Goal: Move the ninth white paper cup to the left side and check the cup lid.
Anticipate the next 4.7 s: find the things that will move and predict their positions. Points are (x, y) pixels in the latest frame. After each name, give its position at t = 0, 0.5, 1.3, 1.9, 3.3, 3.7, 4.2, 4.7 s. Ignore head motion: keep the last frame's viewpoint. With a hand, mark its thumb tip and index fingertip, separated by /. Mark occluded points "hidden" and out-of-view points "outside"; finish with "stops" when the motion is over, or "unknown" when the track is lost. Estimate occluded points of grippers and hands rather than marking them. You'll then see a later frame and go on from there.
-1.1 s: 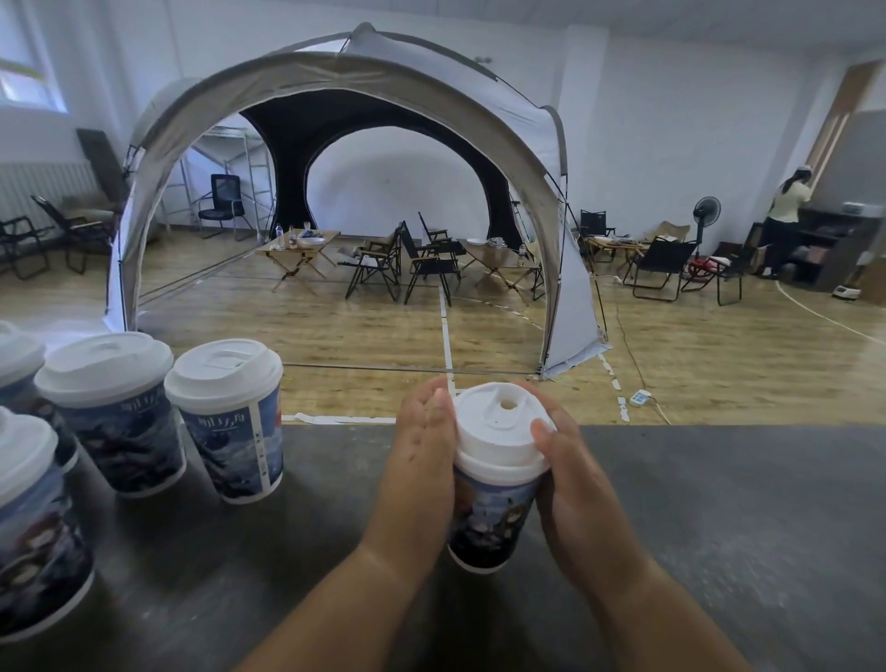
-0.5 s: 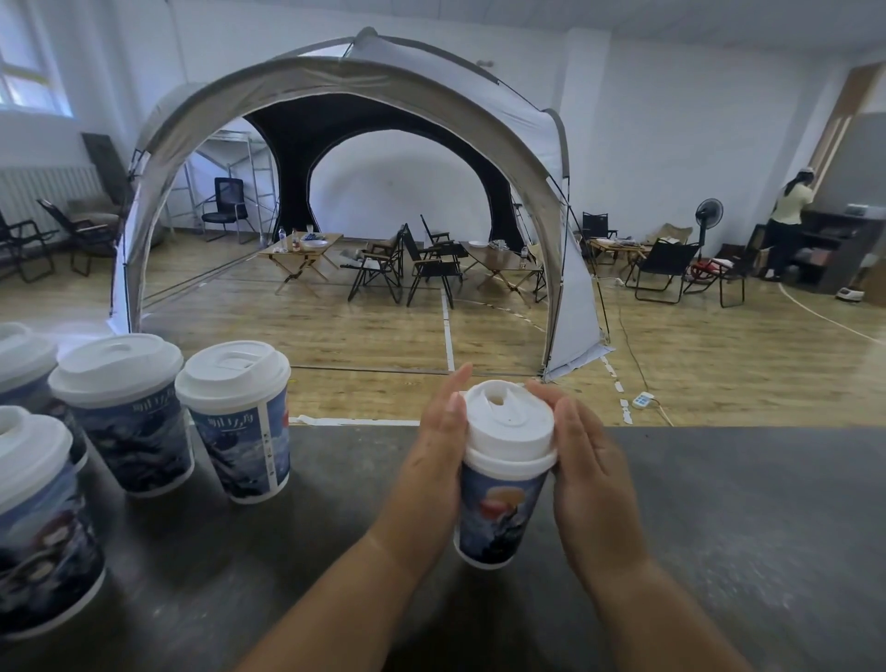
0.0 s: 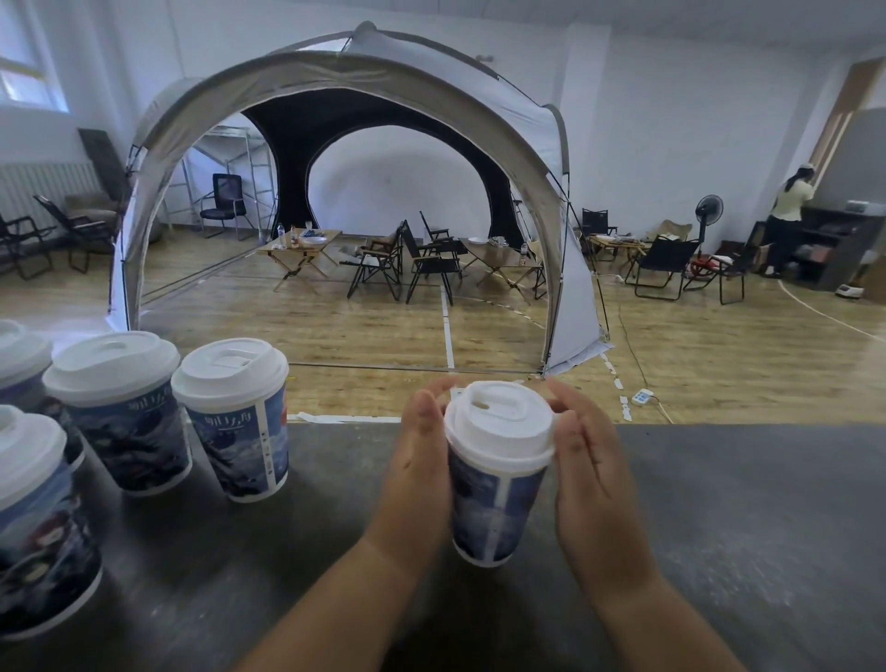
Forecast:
white-lidded paper cup with blue print: (496, 472) (495, 474) (489, 470) (495, 469) (530, 464) (524, 458) (539, 447) (526, 450)
left hand: (436, 397)/(480, 388) (448, 398)/(474, 380) (475, 403)/(482, 393) (474, 424)/(489, 397) (530, 456)/(533, 463) (535, 478)/(523, 461) (542, 500)/(533, 467) (529, 495)/(523, 457)
right hand: (562, 413)/(538, 384) (570, 422)/(536, 383) (503, 459)/(516, 385) (518, 441)/(522, 383) (539, 393)/(538, 375) (542, 391)/(536, 372) (564, 387)/(531, 375) (552, 395)/(532, 372)

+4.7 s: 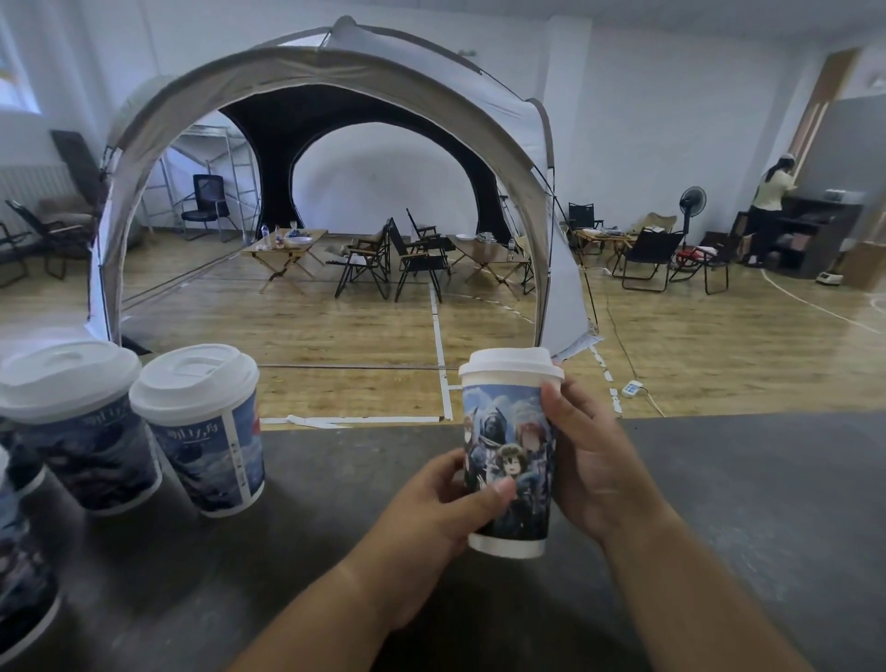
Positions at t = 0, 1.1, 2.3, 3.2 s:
white-lidded paper cup with blue print: (509, 452) (505, 441) (489, 466) (71, 577)
left hand: (513, 500)/(507, 459) (519, 485)/(475, 425) (511, 457)/(445, 357) (56, 517)/outside
right hand: (535, 394)/(515, 370) (520, 404)/(525, 367) (521, 429)/(493, 376) (140, 462)/(94, 459)

